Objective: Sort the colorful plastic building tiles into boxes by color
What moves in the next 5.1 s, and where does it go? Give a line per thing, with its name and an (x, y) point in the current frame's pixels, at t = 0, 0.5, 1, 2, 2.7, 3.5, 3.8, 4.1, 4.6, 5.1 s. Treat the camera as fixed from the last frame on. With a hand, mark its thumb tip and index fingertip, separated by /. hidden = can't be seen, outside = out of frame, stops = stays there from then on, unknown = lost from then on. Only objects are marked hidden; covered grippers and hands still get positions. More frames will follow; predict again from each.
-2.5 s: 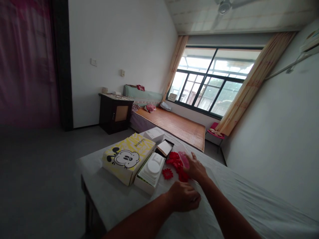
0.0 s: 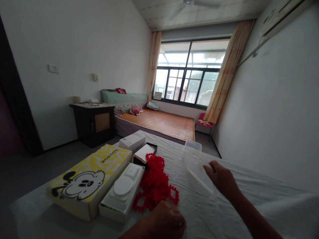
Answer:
clear plastic lid: (198, 171) (195, 146) stops
small open white box: (119, 206) (119, 206) (119, 206) (119, 206) (130, 189) (152, 163) (157, 159) (148, 146) (200, 203) (193, 208)
white molded insert tray: (124, 187) (124, 187) (124, 187) (158, 175) (200, 190) (201, 190) (201, 190) (202, 190) (228, 181) (198, 203)
lime green plastic tiles: hidden hidden hidden (118, 198) (132, 183) (162, 183) (164, 189) (157, 188) stops
left hand: (182, 227)/(177, 228) (181, 228)/(176, 227) (183, 231)/(178, 230) outside/(113, 223) (129, 211)/(113, 193) (142, 195)/(157, 176) (144, 186)/(163, 176) (135, 172)/(151, 161) (193, 232)/(179, 188) (193, 237)/(180, 194)
right hand: (204, 166)/(208, 169) (200, 145)/(201, 147) (195, 153)/(194, 155) (158, 188)/(160, 169) (223, 202)/(217, 196) (224, 201)/(217, 196) (223, 200)/(217, 195) (225, 201)/(218, 195) (246, 194)/(241, 178) (205, 218)/(199, 194)

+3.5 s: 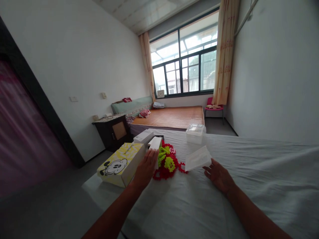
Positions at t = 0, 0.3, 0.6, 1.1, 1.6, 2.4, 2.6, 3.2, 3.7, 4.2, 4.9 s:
small open white box: (155, 145) (158, 142) (149, 135) (192, 164) (190, 169) (208, 151) (213, 144) (211, 142) stops
white molded insert tray: (198, 159) (198, 159) (198, 158) (211, 145) (192, 165) (209, 149) (214, 142) (211, 140) stops
left hand: (152, 166)/(159, 152) (152, 160)/(162, 151) (143, 151)/(152, 143) (188, 180)/(174, 156) (191, 185)/(178, 161) (206, 163)/(194, 144) (216, 152)/(201, 141) unknown
right hand: (212, 161)/(208, 159) (212, 160)/(208, 159) (213, 160)/(209, 158) (218, 149)/(218, 140) (193, 170)/(190, 158) (235, 158)/(231, 160) (231, 156)/(227, 159) (227, 156)/(224, 160) (225, 160)/(224, 163) stops

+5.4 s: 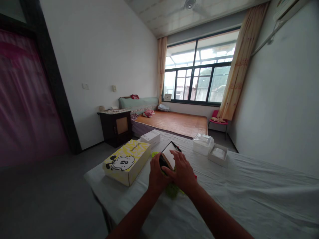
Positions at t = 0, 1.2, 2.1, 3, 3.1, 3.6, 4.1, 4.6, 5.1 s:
small black box: (169, 157) (172, 144) (180, 156) (179, 151) (178, 139) (185, 139) stops
flat white cardboard insert: (170, 155) (211, 170) (190, 155) (179, 150) (177, 138) (185, 138) (185, 141) stops
white lattice tiles: hidden (175, 164) (181, 177) stops
left hand: (171, 172)/(160, 154) (167, 162)/(176, 155) (178, 172)/(180, 155) (181, 160)/(173, 144) (180, 148)/(172, 135) (188, 141)/(178, 135) (183, 146)/(183, 137) (172, 140)/(168, 130) (152, 144)/(146, 133)
right hand: (165, 167)/(170, 151) (225, 178)/(224, 172) (199, 176)/(195, 169) (203, 172)/(204, 159) (215, 178)/(213, 167) (215, 182)/(209, 178) (212, 182)/(207, 180) (212, 185)/(208, 182) (212, 187)/(208, 183)

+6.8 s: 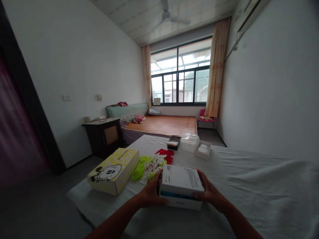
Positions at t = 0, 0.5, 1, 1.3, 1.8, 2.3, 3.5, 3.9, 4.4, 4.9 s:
white printed box lid: (181, 180) (204, 159) (202, 161) (202, 161) (198, 161) (189, 170) (225, 154) (217, 151) (219, 154) (219, 154)
white box base: (180, 201) (149, 154) (152, 144) (145, 144) (176, 169) (186, 183) (227, 161) (218, 158) hidden hidden
blue plastic tiles: hidden (149, 155) (159, 166) (156, 167) stops
right hand: (197, 193)/(194, 169) (213, 173)/(215, 165) (211, 173)/(214, 165) (211, 172)/(214, 165) (210, 178)/(210, 161) (208, 180)/(205, 163) (221, 160)/(236, 162) (215, 161)/(227, 161) (223, 170)/(224, 168) (172, 182)/(171, 179)

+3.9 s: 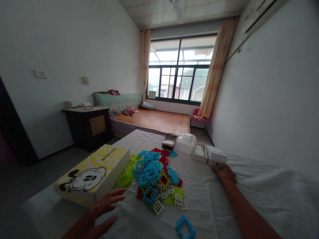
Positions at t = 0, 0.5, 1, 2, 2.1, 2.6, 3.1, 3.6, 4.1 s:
yellow cartoon shoebox lid: (94, 171) (93, 175) (95, 177) (88, 185) (88, 186) (133, 152) (194, 161) (200, 162) (196, 163)
white cardboard shoebox base: hidden (85, 207) (90, 208) (82, 217) (82, 218) (94, 190) (100, 182) (106, 175) (131, 159)
gray plastic tiles: hidden hidden hidden hidden hidden (90, 184) (99, 178) (107, 172) (136, 160)
left hand: (114, 217)/(121, 198) (95, 203)/(57, 188) (66, 192)/(66, 184) (48, 212)/(59, 199) (46, 213)/(58, 200) (59, 201)/(71, 193) unknown
right hand: (214, 167)/(224, 167) (223, 178)/(224, 175) (172, 197)/(170, 192) (110, 188)/(117, 187) (109, 188)/(118, 185) (152, 167)/(150, 163) (212, 182)/(205, 176) (220, 185)/(213, 181) (216, 186)/(209, 182)

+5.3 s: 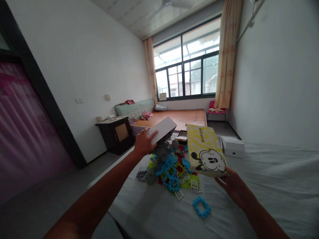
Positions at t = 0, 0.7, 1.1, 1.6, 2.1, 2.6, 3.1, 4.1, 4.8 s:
yellow cartoon shoebox lid: (205, 149) (204, 151) (205, 151) (186, 152) (131, 164) (129, 164) (189, 144) (260, 142) (257, 143)
white cardboard shoebox base: (160, 133) (166, 130) (148, 127) (130, 167) (132, 176) (134, 188) (185, 171) (261, 158) (259, 158)
gray plastic tiles: (160, 157) (156, 164) stops
left hand: (156, 144)/(157, 130) (161, 142)/(161, 128) (144, 138)/(142, 126) (111, 171)/(116, 169) unknown
right hand: (227, 168)/(223, 167) (227, 169)/(224, 168) (227, 168)/(223, 167) (205, 171)/(196, 165) (143, 169)/(148, 163) (146, 169)/(150, 160) (216, 156)/(211, 148) (281, 147)/(283, 152) (272, 144)/(276, 144)

